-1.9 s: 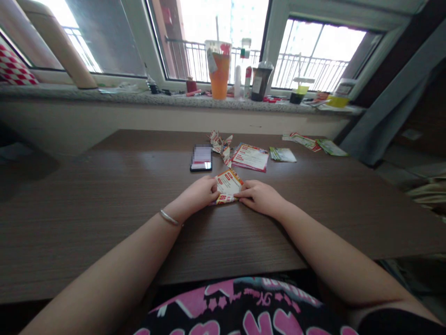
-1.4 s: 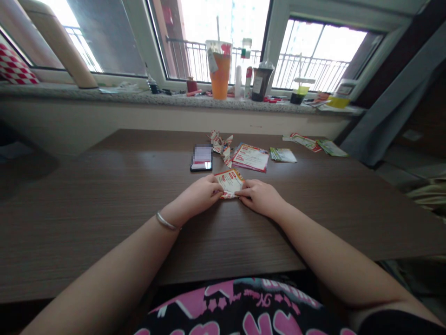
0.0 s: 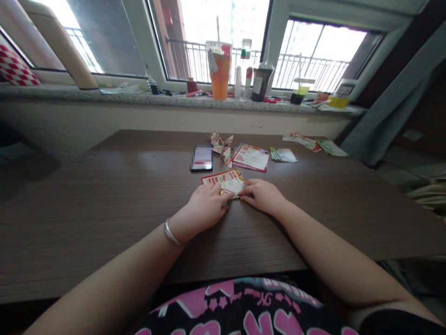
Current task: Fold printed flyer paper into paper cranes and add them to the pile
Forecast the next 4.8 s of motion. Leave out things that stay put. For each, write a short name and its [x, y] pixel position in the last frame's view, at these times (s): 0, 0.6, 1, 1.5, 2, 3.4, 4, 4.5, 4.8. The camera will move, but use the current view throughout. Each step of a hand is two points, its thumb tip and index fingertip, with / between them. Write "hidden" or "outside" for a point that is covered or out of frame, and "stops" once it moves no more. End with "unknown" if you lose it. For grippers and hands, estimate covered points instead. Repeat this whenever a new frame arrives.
left hand: [228, 206]/[231, 194] [235, 211]/[235, 198] [234, 210]/[238, 198] [233, 212]/[241, 198] [234, 212]/[241, 198] [237, 211]/[240, 201] [240, 207]/[243, 197] [224, 204]/[233, 200] [220, 203]/[232, 199]
right hand: [241, 198]/[238, 196] [244, 197]/[244, 198] [245, 197]/[243, 198] [250, 197]/[245, 200] [256, 198]/[253, 201] [247, 200]/[245, 200] stops

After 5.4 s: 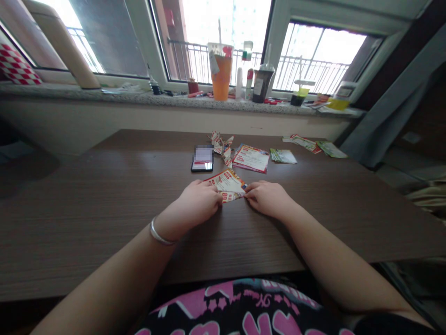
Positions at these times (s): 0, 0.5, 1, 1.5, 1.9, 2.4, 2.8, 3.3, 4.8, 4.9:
red-bordered printed flyer sheet: [227, 185] [227, 186] [227, 187] [227, 186] [236, 199] [236, 200] [238, 203] [231, 194] [234, 189] [235, 189]
left hand: [220, 202]/[219, 206] [211, 206]/[214, 210] [206, 207]/[210, 212] [218, 199]/[226, 196] [220, 201]/[226, 205] unknown
right hand: [248, 198]/[246, 200] [249, 198]/[247, 200] [250, 198]/[247, 201] [243, 194]/[240, 194] [247, 192]/[239, 187] [246, 197]/[241, 190] [246, 197]/[242, 188] [244, 198]/[240, 190] [244, 205]/[240, 204] [244, 206]/[243, 205]

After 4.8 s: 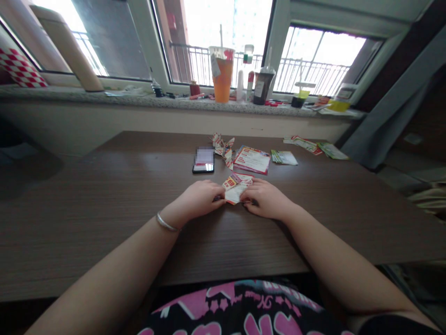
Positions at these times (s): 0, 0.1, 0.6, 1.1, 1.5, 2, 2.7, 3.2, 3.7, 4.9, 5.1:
red-bordered printed flyer sheet: [236, 189] [237, 190] [239, 190] [240, 191] [241, 190] [243, 188] [248, 188] [248, 189] [251, 190] [248, 187] [248, 187]
left hand: [227, 201]/[225, 200] [228, 203]/[227, 200] [226, 202]/[227, 201] [228, 202]/[234, 202] [228, 200]/[232, 201] [232, 209]/[240, 194] [235, 213]/[245, 197] [235, 215]/[245, 199] [233, 214]/[244, 203] [234, 213]/[241, 209] [235, 213]/[239, 209]
right hand: [246, 205]/[242, 204] [246, 206]/[244, 205] [245, 200]/[250, 201] [246, 195]/[246, 196] [246, 194]/[245, 192] [248, 190]/[252, 191] [253, 189]/[257, 189] [254, 187]/[259, 190] [257, 186]/[263, 190] [244, 198]/[249, 198] [244, 197]/[248, 198]

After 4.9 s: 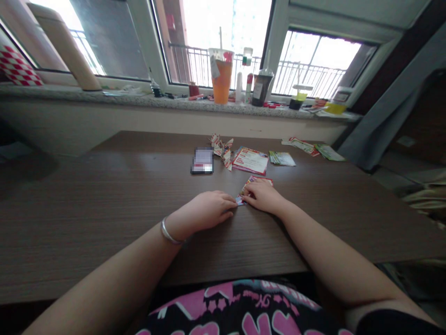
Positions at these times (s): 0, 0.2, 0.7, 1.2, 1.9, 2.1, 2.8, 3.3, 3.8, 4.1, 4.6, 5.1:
red-bordered printed flyer sheet: [247, 188] [247, 188] [246, 187] [246, 187] [246, 187] [246, 189] [246, 191] [245, 192] [243, 191] [236, 185] stops
left hand: [233, 214]/[239, 209] [233, 213]/[238, 210] [232, 212]/[237, 209] [227, 210]/[230, 212] [221, 206]/[229, 211] [220, 204]/[225, 211] [231, 207]/[232, 209] [236, 210]/[240, 207] [237, 212]/[244, 206] [236, 209]/[239, 199] [237, 208]/[239, 196] [237, 210]/[239, 195]
right hand: [242, 198]/[247, 199] [242, 198]/[247, 199] [242, 198]/[245, 199] [242, 198]/[245, 199] [241, 198]/[246, 199] [241, 199]/[246, 200] [250, 191]/[253, 179] [251, 187]/[249, 184] [248, 183]/[248, 183] [242, 192]/[243, 180] [236, 205]/[241, 175] [240, 198]/[245, 173]

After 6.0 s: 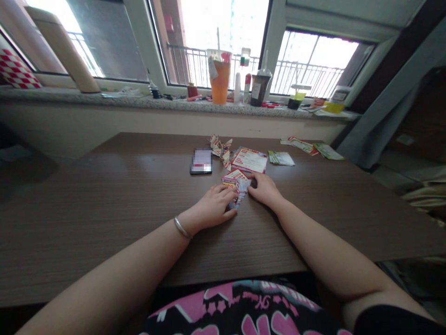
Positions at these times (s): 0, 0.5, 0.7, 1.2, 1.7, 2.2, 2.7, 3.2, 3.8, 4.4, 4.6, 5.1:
red-bordered printed flyer sheet: [238, 186] [238, 186] [238, 186] [238, 186] [239, 186] [234, 190] [234, 193] [233, 195] [235, 197] stops
left hand: [236, 211]/[240, 198] [236, 212]/[240, 197] [236, 212]/[240, 197] [237, 214]/[241, 198] [237, 215]/[241, 199] [233, 213]/[237, 202] [233, 208]/[235, 190] [234, 214]/[231, 183] [233, 212]/[230, 184] [229, 198]/[229, 179] [227, 188]/[226, 189] [226, 199]/[228, 201]
right hand: [249, 187]/[248, 178] [250, 185]/[249, 180] [251, 184]/[249, 180] [252, 182]/[252, 181] [253, 180]/[252, 179] [246, 187]/[240, 181] [239, 198]/[236, 181] [240, 194]/[237, 176] [244, 193]/[239, 190] [242, 198]/[235, 189] stops

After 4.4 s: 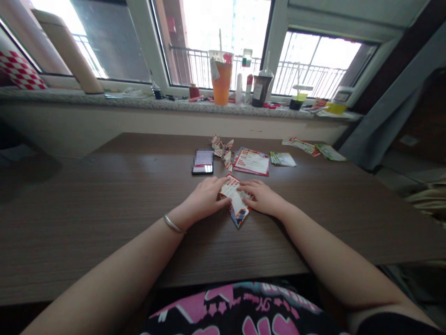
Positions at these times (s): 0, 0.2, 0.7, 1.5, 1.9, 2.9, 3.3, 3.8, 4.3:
red-bordered printed flyer sheet: [236, 199] [236, 199] [237, 199] [237, 199] [235, 199] [234, 199] [234, 195] [235, 193] [236, 189]
left hand: [231, 199]/[230, 180] [229, 189]/[228, 190] [227, 200]/[230, 202] [226, 208]/[234, 203] [220, 205]/[225, 199] [210, 199]/[209, 201] stops
right hand: [243, 199]/[236, 190] [243, 199]/[236, 188] [243, 200]/[239, 189] [251, 199]/[247, 196] [258, 200]/[242, 198] [257, 200]/[250, 200] [257, 197]/[253, 199] [256, 197]/[252, 198] [258, 195]/[258, 198]

